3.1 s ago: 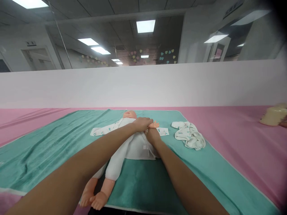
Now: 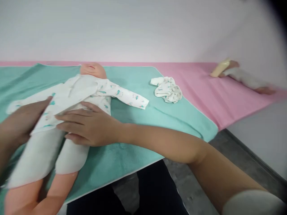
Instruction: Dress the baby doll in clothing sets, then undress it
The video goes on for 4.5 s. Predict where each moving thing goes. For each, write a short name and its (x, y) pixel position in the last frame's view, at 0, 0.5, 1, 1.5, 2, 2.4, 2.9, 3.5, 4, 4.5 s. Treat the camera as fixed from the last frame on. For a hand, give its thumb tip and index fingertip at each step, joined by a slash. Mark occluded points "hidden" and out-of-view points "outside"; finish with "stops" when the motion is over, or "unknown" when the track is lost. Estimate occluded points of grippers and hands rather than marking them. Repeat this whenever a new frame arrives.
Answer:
baby doll with white cloth body: (70, 116) (86, 117) (95, 116) stops
white patterned baby shirt: (78, 96) (87, 95) (91, 98) (97, 95) (94, 96) (94, 96) (94, 96) (92, 95) (97, 100) (96, 100)
right hand: (67, 136)/(58, 136) (80, 121)/(70, 127) (80, 121)/(73, 123) (80, 121)/(72, 123) (77, 123)/(72, 124) (78, 123)/(73, 124) (80, 121)/(74, 124) (83, 113)/(69, 107) (105, 84)/(108, 87) (127, 80)/(125, 73)

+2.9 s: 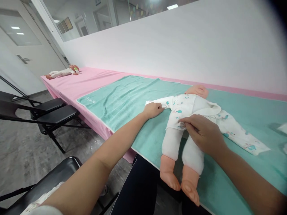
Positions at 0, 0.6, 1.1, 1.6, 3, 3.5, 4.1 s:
white patterned baby shirt: (193, 109) (192, 108) (189, 112) (189, 111) (203, 118) stops
white patterned baby pants: (283, 128) (283, 128) (283, 128) (283, 128) hidden outside outside
left hand: (164, 108)/(158, 111) (165, 107)/(159, 111) (166, 107)/(160, 112) (168, 107)/(159, 111) outside outside outside
right hand: (187, 123)/(180, 122) (195, 120)/(189, 112) (216, 106)/(212, 108) (248, 111)/(249, 103) outside outside outside

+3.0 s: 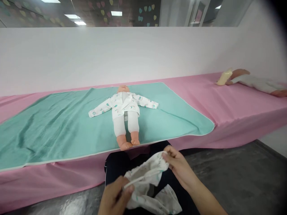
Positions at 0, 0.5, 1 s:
white patterned baby pants: (150, 182) (140, 178) (145, 181)
left hand: (138, 192)/(141, 193) (138, 183)/(134, 190) (145, 184)/(143, 171)
right hand: (169, 153)/(170, 157) (145, 183)/(149, 185) (145, 156)/(149, 167)

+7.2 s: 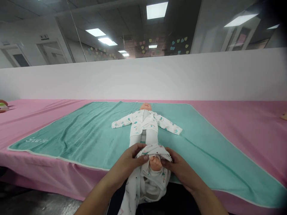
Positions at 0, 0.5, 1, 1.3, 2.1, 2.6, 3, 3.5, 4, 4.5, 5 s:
baby doll with white cloth body: (144, 131) (146, 131) (146, 131) (146, 131) (146, 131) (148, 133) (145, 130) (141, 124) (143, 122) (144, 126) (145, 126)
white patterned baby pants: (146, 176) (154, 169) (160, 165) (161, 170) (149, 166) (147, 159) (145, 155) (143, 151) (145, 142) (141, 149) (144, 148)
left hand: (149, 156)/(150, 148) (130, 131)/(129, 130) (157, 184)/(153, 173) (157, 165)/(155, 168) (154, 149)/(152, 148) (144, 124)/(147, 128) (138, 124)/(138, 128) (135, 125)/(137, 130) (134, 137)/(139, 134) (133, 124)/(130, 128) (140, 138)/(143, 137)
right hand: (161, 157)/(157, 151) (168, 147)/(169, 145) (167, 149)/(168, 150) (167, 151)/(170, 152) (166, 146)/(169, 151) (166, 143)/(167, 148) (165, 145)/(165, 148) (135, 134)/(139, 135) (146, 129)/(140, 128) (138, 144)/(143, 146) (144, 125)/(139, 126)

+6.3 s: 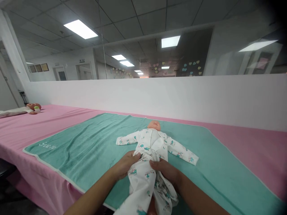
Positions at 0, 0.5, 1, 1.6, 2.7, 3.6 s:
baby doll with white cloth body: (152, 152) (157, 158) (157, 160) (157, 158) (155, 158) (154, 157)
white patterned baby pants: (147, 185) (145, 197) (149, 194) (156, 190) (148, 190) (151, 188)
left hand: (141, 154)/(148, 157) (139, 157)/(147, 158) (142, 169)/(147, 164) (150, 193)/(151, 165) (137, 175)/(140, 160) (143, 173)/(141, 160)
right hand: (150, 163)/(140, 161) (151, 207)/(137, 189) (146, 191)/(137, 179) (153, 174)/(145, 169) (147, 170)/(140, 169) (153, 174)/(143, 170)

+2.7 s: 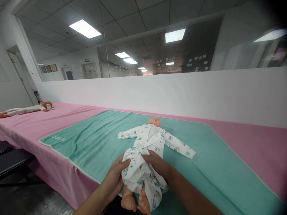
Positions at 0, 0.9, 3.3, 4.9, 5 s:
white patterned baby pants: (141, 175) (144, 173) (136, 206) (134, 195) (134, 196)
left hand: (132, 163)/(136, 150) (137, 161)/(136, 150) (124, 212)/(122, 188) (127, 182)/(128, 180) (129, 184)/(128, 182)
right hand: (141, 158)/(135, 158) (146, 161)/(137, 159) (136, 186)/(130, 170) unknown

